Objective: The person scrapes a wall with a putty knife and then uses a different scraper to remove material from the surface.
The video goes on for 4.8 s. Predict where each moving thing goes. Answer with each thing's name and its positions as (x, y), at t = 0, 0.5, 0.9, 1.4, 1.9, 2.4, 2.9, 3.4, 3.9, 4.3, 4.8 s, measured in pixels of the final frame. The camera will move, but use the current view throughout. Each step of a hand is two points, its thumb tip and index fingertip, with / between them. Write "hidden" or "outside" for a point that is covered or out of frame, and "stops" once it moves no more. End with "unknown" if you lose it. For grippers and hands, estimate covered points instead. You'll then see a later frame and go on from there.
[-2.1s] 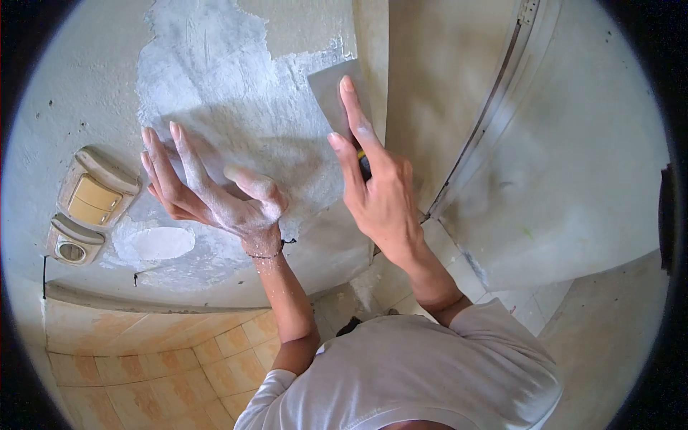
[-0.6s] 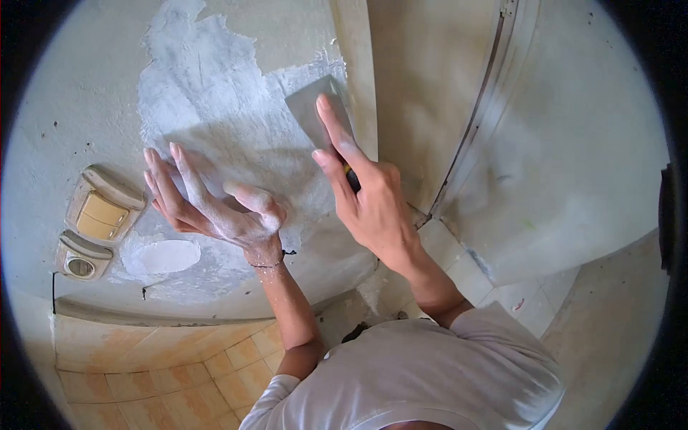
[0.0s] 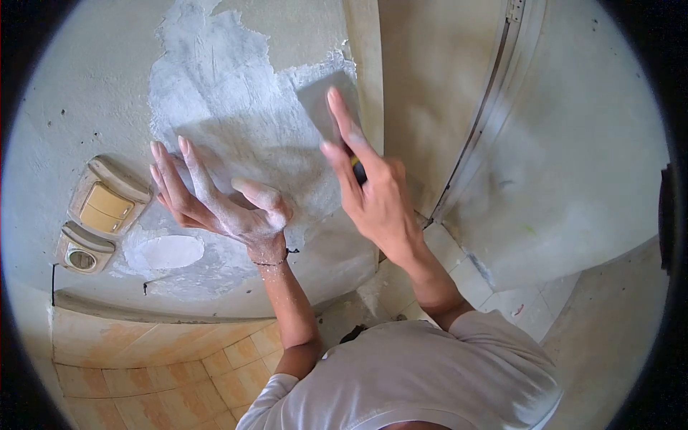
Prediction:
putty knife with gray and yellow handle: (350, 155) (358, 156) (358, 125) (382, 158) (388, 122) (384, 200) (413, 184) (391, 160) (393, 119) (390, 114) (379, 221)
left hand: (243, 175)/(181, 135) (243, 178)/(178, 139) (250, 180)/(182, 138) (241, 175)/(179, 137) (261, 175)/(184, 134) (255, 168)/(187, 135) (258, 197)/(206, 156) (256, 169)/(213, 109) (260, 170)/(212, 113) (253, 171)/(205, 120) (248, 235)/(190, 206)
right hand: (328, 149)/(342, 90) (335, 147)/(341, 97) (336, 112)/(344, 64) (361, 148)/(364, 100) (372, 161)/(364, 122) (370, 208)/(355, 171) (402, 198)/(396, 189) (394, 170)/(387, 144) (395, 131)/(384, 103) (389, 131)/(380, 96) (373, 236)/(380, 197)

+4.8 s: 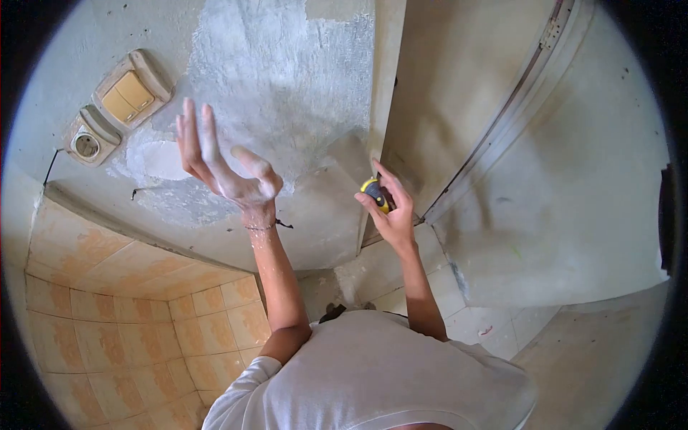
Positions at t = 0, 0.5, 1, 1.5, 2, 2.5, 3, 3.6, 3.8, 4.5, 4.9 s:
putty knife with gray and yellow handle: (369, 184) (382, 202) (396, 233) (384, 196) (356, 164) (382, 170) (394, 181) (391, 181) (390, 174) (403, 176) (397, 168)
left hand: (246, 146)/(205, 103) (259, 208)/(231, 183) (248, 239)/(221, 219) (275, 208)/(256, 183) (288, 179)/(263, 157) (300, 172)/(278, 145) (310, 166)/(281, 137) (314, 165)/(285, 134) (318, 169)/(286, 135) (305, 164)/(289, 134) (301, 163)/(285, 134)
right hand: (359, 196)/(375, 162) (380, 218)/(388, 195) (410, 226)/(417, 219) (377, 171)/(393, 191) (343, 145)/(358, 162) (361, 144)/(380, 162) (407, 173)/(416, 180) (392, 160)/(400, 173) (384, 151)/(393, 167) (402, 157)/(413, 172) (400, 146)/(407, 162)

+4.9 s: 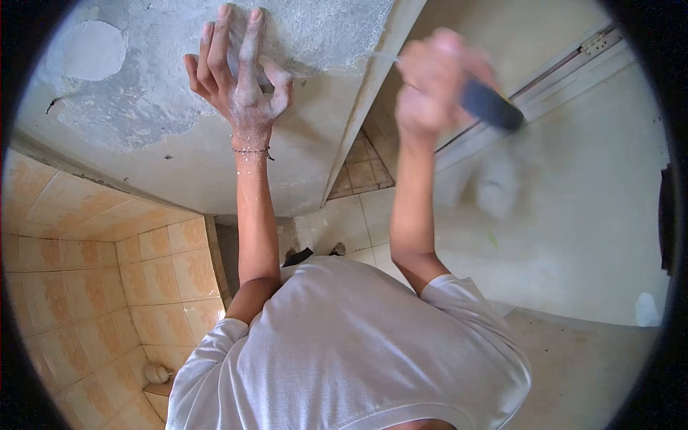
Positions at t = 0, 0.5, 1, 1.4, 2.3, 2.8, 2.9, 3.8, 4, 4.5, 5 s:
putty knife with gray and yellow handle: (439, 83) (465, 104) (450, 90) (461, 105) (408, 96) (394, 96) (407, 101) (383, 105) (404, 95) (425, 102) (407, 92)
left hand: (272, 62)/(259, 15) (290, 62)/(259, 16) (278, 63)/(266, 14) (276, 63)/(264, 16) (287, 61)/(258, 17) (285, 64)/(262, 15) (280, 62)/(261, 14) (285, 62)/(259, 17) (290, 63)/(259, 18) (281, 60)/(263, 16) (287, 64)/(263, 17)
right hand: (455, 47)/(455, 79) (475, 67)/(474, 103) (463, 49)/(462, 84) (494, 86)/(478, 109) (408, 63)/(424, 100) (396, 63)/(404, 91) (410, 67)/(421, 98) (381, 68)/(388, 99) (413, 61)/(415, 93) (433, 69)/(441, 104) (408, 59)/(418, 90)

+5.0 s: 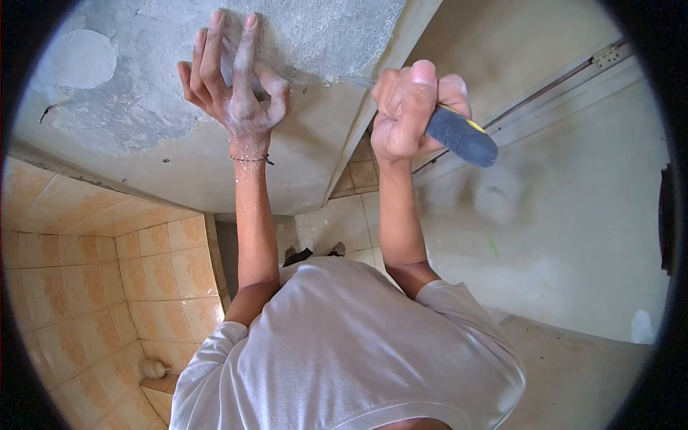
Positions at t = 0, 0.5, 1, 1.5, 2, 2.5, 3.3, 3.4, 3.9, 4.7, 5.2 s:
putty knife with gray and yellow handle: (411, 107) (415, 116) (418, 119) (386, 109) (423, 110) (434, 118) (435, 109) (449, 123) (433, 119) (432, 124) (420, 126)
right hand: (414, 71)/(423, 105) (407, 75)/(423, 113) (425, 75)/(432, 123) (373, 70)/(393, 103) (422, 68)/(427, 107) (439, 69)/(436, 106) (437, 69)/(440, 97) (463, 90)/(462, 113) (443, 91)/(440, 113) (426, 84)/(439, 115) (423, 95)/(419, 128)

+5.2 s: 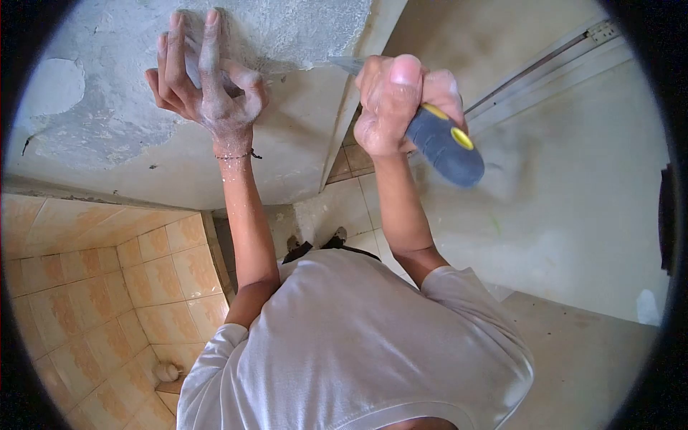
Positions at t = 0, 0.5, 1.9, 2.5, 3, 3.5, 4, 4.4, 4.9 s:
putty knife with gray and yellow handle: (403, 107) (458, 76) (452, 30) (471, 52) (442, 54) (486, 91) (459, 94) (468, 104) (409, 65)
left hand: (257, 64)/(218, 15) (240, 63)/(220, 15) stops
right hand: (403, 72)/(403, 110) (471, 27)/(470, 76) outside/(456, 20) outside/(472, 46) (438, 6)/(447, 43) (491, 50)/(488, 81) (453, 55)/(454, 78) (448, 46)/(457, 87) (389, 46)/(392, 62)

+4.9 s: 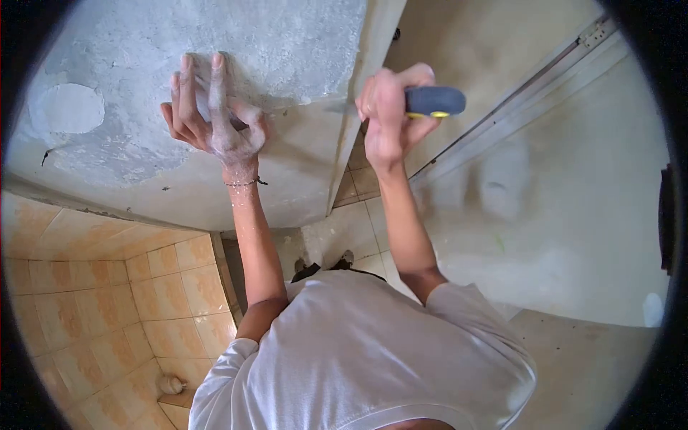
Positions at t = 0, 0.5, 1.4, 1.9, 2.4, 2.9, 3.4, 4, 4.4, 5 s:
putty knife with gray and yellow handle: (396, 101) (378, 151) (356, 163) (328, 163) (327, 157) (334, 153) (335, 150) (336, 143) (338, 147) (340, 148)
left hand: (242, 100)/(223, 56) (251, 106)/(225, 57) (247, 104)/(226, 54) (248, 99)/(224, 55) (263, 112)/(206, 64) (249, 102)/(226, 54) (259, 104)/(224, 53) (264, 107)/(223, 53) (266, 108)/(225, 53) (261, 105)/(224, 52)
right hand: (376, 85)/(381, 99) (405, 138)/(408, 126) (366, 192)/(369, 152) (318, 163)/(316, 130) (319, 156)/(320, 129) (318, 147)/(328, 115) (323, 149)/(331, 116) (326, 143)/(334, 111) (328, 144)/(334, 111) (330, 146)/(338, 116)

